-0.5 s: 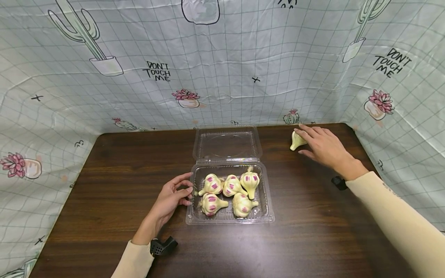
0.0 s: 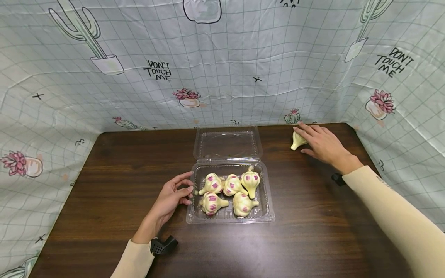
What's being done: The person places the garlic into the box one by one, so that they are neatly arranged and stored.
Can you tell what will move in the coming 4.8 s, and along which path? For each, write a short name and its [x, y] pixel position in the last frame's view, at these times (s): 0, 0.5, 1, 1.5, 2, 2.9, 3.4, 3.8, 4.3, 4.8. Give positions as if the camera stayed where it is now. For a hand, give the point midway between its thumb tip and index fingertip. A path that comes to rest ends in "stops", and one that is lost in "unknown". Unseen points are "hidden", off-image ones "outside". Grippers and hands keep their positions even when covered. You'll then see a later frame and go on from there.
garlic bulb with purple streaks: [300, 139] [300, 140] [295, 140] [269, 153] [240, 183] [227, 202] stops
right hand: [298, 140] [299, 138] [295, 139] [270, 152] [243, 179] [228, 199] [225, 201] [225, 198] [227, 197] [231, 194]

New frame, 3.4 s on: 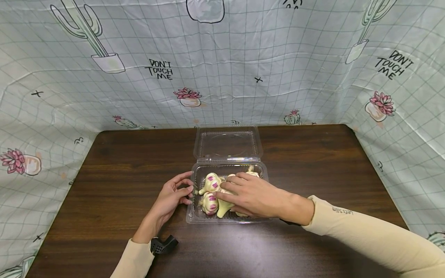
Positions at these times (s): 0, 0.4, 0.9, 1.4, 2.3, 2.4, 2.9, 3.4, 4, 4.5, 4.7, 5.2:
right hand: [225, 201] [226, 198] [227, 197] [231, 194] [256, 174] [259, 170] [266, 158] [271, 147] [265, 144] [260, 146] stops

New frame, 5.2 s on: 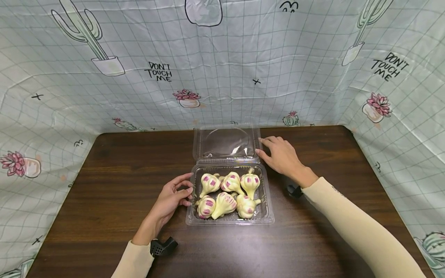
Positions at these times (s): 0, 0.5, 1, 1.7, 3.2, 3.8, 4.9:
right hand: [259, 145] [260, 145] [261, 145] [263, 152] [269, 166] [268, 171] [271, 171]

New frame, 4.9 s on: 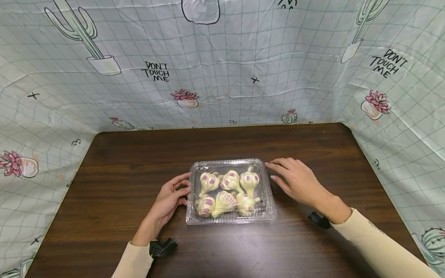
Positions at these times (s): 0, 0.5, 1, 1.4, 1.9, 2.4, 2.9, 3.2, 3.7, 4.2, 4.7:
clear plastic clamshell box: [230, 192] [232, 190] [231, 182] [230, 173] [230, 171] stops
left hand: [193, 181] [195, 180] [196, 175] [195, 165] [195, 164] [194, 173] [197, 191] [198, 193] stops
right hand: [271, 170] [274, 182] [275, 188] [271, 188] [270, 189] stops

